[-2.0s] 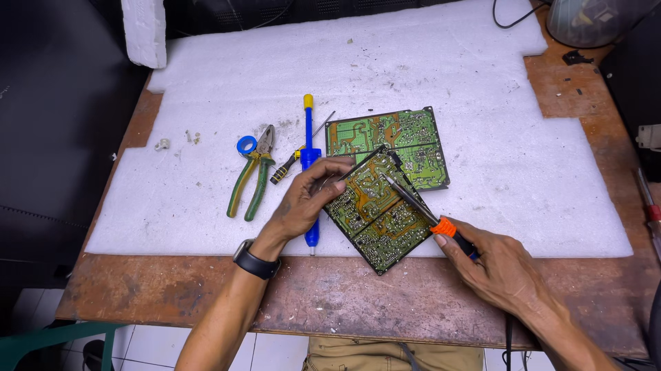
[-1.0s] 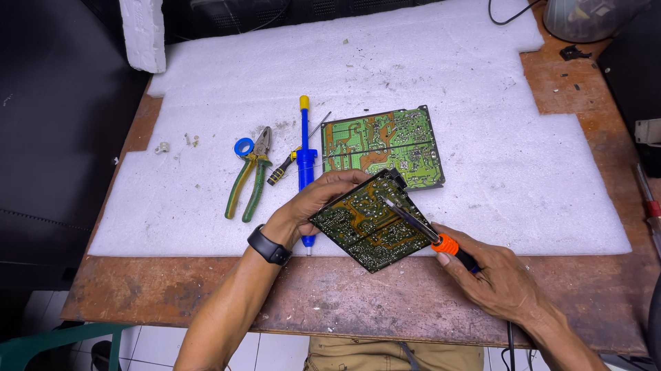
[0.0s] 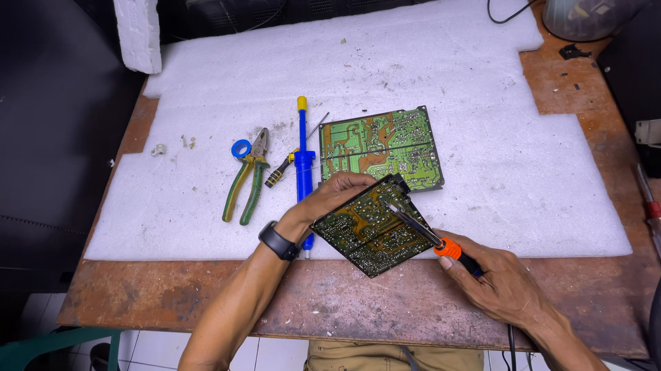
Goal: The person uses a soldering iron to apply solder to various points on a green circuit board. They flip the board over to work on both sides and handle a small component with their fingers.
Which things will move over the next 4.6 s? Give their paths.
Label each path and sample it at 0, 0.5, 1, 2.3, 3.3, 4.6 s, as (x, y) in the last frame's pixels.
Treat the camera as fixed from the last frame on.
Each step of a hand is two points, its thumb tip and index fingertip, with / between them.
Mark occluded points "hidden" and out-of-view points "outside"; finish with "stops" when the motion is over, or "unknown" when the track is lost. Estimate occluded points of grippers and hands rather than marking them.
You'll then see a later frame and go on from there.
soldering iron with orange collar: (447, 248) (453, 246) (451, 246) (457, 244) (567, 229) (568, 163)
circuit board with brown component side: (374, 226) (375, 224) (376, 221) (387, 220) (487, 266) (470, 204)
yellow and black screwdriver: (290, 158) (290, 158) (290, 158) (290, 158) (290, 158) (299, 173)
left hand: (369, 189)/(384, 191) (289, 217)/(384, 178) (317, 191)/(384, 177) (348, 215)/(405, 165) (455, 287)/(446, 198) (259, 163)/(233, 120)
right hand: (445, 263)/(434, 232) (451, 259)/(436, 236) (451, 259)/(436, 235) (456, 252)/(440, 245) (512, 256)/(518, 236) (527, 186)/(518, 173)

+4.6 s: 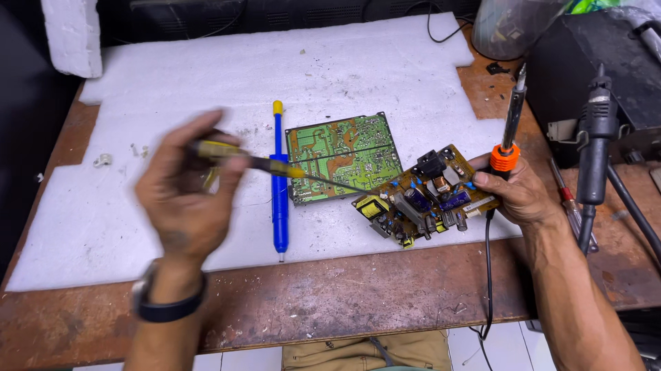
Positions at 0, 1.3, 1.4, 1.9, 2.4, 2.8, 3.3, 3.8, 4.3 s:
soldering iron with orange collar: (504, 158) (498, 159) (500, 159) (506, 162) (506, 165) (493, 166) (491, 164) (452, 189) (390, 251)
circuit board with brown component side: (429, 198) (426, 197) (427, 196) (428, 198) (424, 201) (419, 203) (418, 202) (401, 190) (369, 219)
yellow and black screwdriver: (281, 168) (354, 205) (353, 202) (352, 204) (339, 184) (336, 177) (367, 181) (250, 171) (281, 222)
left hand: (243, 157)/(214, 115) (339, 229)/(316, 220) (335, 218)/(313, 212) (333, 221)/(310, 216) (323, 193)/(340, 161) (334, 182)/(349, 161) (385, 207)/(400, 158) (344, 179)/(368, 173) (325, 249)/(326, 225)
right hand: (475, 178)/(466, 169) (468, 180)/(460, 170) (469, 180)/(464, 169) (476, 182)/(471, 170) (474, 186)/(469, 175) (464, 188)/(456, 176) (460, 186)/(454, 175) (430, 214)/(425, 206) (394, 271)/(399, 243)

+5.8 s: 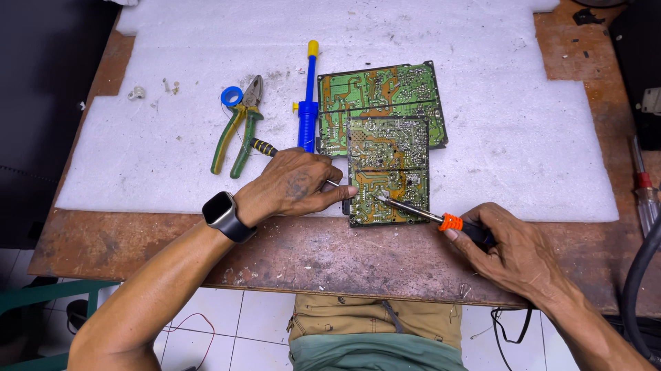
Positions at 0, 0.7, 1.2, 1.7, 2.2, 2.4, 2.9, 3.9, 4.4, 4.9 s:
soldering iron with orange collar: (450, 223) (441, 233) (431, 246) (443, 246) (441, 249) (442, 243) (491, 177) (527, 155) (566, 137) (571, 140)
circuit board with brown component side: (388, 171) (386, 171) (386, 171) (385, 169) (385, 170) (387, 170) (421, 150) (475, 114) (507, 109) (508, 109)
yellow and black screwdriver: (297, 166) (293, 165) (287, 169) (288, 174) (279, 183) (286, 188) (327, 176) (427, 158) (429, 113) (468, 127)
left hand: (354, 192)/(326, 191) (353, 188)/(323, 193) (352, 187)/(317, 197) (349, 186)/(313, 200) (340, 193)/(314, 199) (342, 194)/(325, 202) (375, 174)/(370, 178) (478, 149)/(478, 132) (424, 131)/(434, 107) (449, 141)/(479, 121)
right hand: (455, 236)/(483, 239) (446, 249)/(476, 251) (434, 264)/(460, 266) (446, 262)/(478, 271) (444, 266)/(470, 273) (434, 268)/(478, 261) (461, 196)/(484, 180) (498, 164)/(495, 156) (531, 141)/(531, 140) (534, 143)/(536, 139)

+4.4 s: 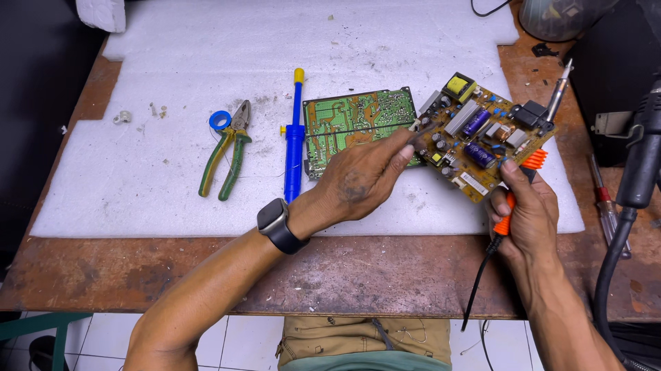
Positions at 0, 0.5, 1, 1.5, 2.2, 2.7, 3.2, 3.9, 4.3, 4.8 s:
soldering iron with orange collar: (533, 160) (537, 162) (532, 164) (523, 157) (486, 145) (453, 175) (421, 192) (413, 197) stops
circuit board with brown component side: (480, 134) (481, 134) (479, 131) (469, 125) (448, 114) (376, 155) (359, 167) (354, 168) stops
yellow and black screwdriver: (411, 139) (447, 151) (406, 157) (406, 167) (367, 143) hidden hidden hidden hidden hidden
left hand: (407, 155)/(415, 133) (430, 163)/(456, 146) (457, 152)/(455, 152) (451, 193)/(448, 144) (420, 162)/(412, 118) (353, 160)/(352, 144) (330, 158)/(317, 169) (333, 161)/(323, 168) (327, 165)/(321, 170) (321, 161)/(302, 178)
right hand: (503, 163)/(503, 162) (506, 165)/(507, 161) (496, 169)/(504, 166) (484, 156)/(491, 164) (449, 145)/(451, 143) (451, 189)/(446, 177) (417, 198)/(416, 185) (409, 200)/(405, 189) stops

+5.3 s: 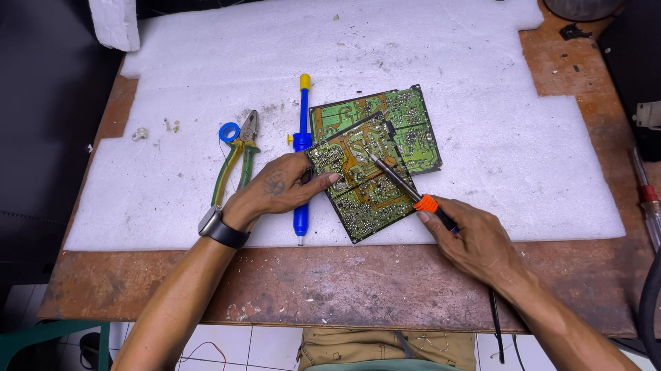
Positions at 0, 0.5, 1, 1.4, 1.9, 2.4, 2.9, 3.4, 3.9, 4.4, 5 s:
soldering iron with orange collar: (426, 205) (445, 183) (440, 191) (443, 194) (437, 195) (434, 200) (500, 227) (542, 203) (550, 213) (521, 233) (479, 220)
circuit board with brown component side: (362, 177) (365, 178) (365, 179) (363, 180) (364, 179) (366, 182) (398, 204) (468, 245) (473, 243) (458, 255) (423, 237)
yellow and black screwdriver: hidden hidden hidden hidden hidden hidden hidden (430, 256) (435, 241) (431, 249) (379, 247)
left hand: (331, 175)/(304, 190) (337, 178)/(313, 179) (333, 178)/(331, 172) (336, 178)/(337, 166) (334, 179)/(337, 165) (339, 178)/(337, 168) (401, 222)/(391, 157) (475, 319)/(474, 199) (433, 255)/(443, 238) (413, 272)/(435, 249) (385, 254)/(400, 235)
right hand: (424, 210)/(421, 198) (445, 199)/(449, 161) (440, 200)/(443, 173) (442, 201)/(443, 189) (438, 198)/(433, 193) (435, 206)/(432, 202) (508, 236)/(482, 238) (492, 262)/(503, 211) (507, 269)/(512, 216) (456, 304)/(495, 211) (406, 286)/(462, 192)

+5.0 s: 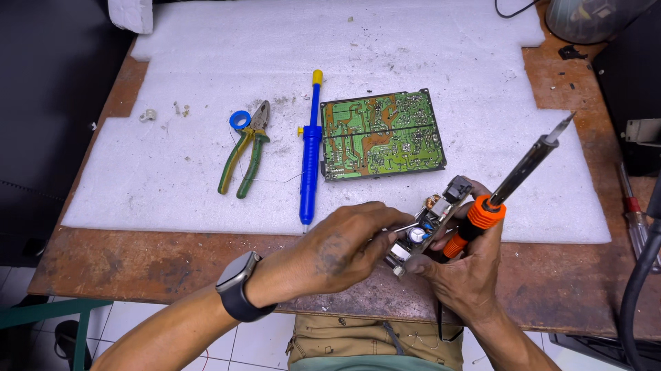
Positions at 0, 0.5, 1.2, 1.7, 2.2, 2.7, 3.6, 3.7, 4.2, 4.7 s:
soldering iron with orange collar: (485, 212) (470, 198) (432, 175) (421, 196) (419, 202) (418, 202) (412, 208) (415, 206) (421, 201) (430, 189)
circuit board with brown component side: (432, 227) (411, 218) (360, 186) stops
yellow and black screwdriver: (393, 231) (315, 245) hidden hidden hidden hidden (254, 219) (254, 220) (253, 220) hidden
left hand: (399, 237)/(414, 220) (393, 331)/(402, 208) (332, 195)/(337, 160) (333, 192)/(334, 185) (332, 193)/(330, 191) (331, 192)/(328, 190) (326, 193)/(336, 163) (326, 193)/(335, 161) (327, 194)/(328, 159) (330, 196)/(333, 139)
right hand: (414, 271)/(469, 188) (396, 241)/(450, 180) (431, 185)/(426, 181) (425, 196)/(420, 205) (425, 203)/(421, 211) (421, 208)/(418, 213) (414, 219)/(418, 224) (417, 216)/(425, 227) (423, 213)/(429, 210) (431, 202)/(437, 192)

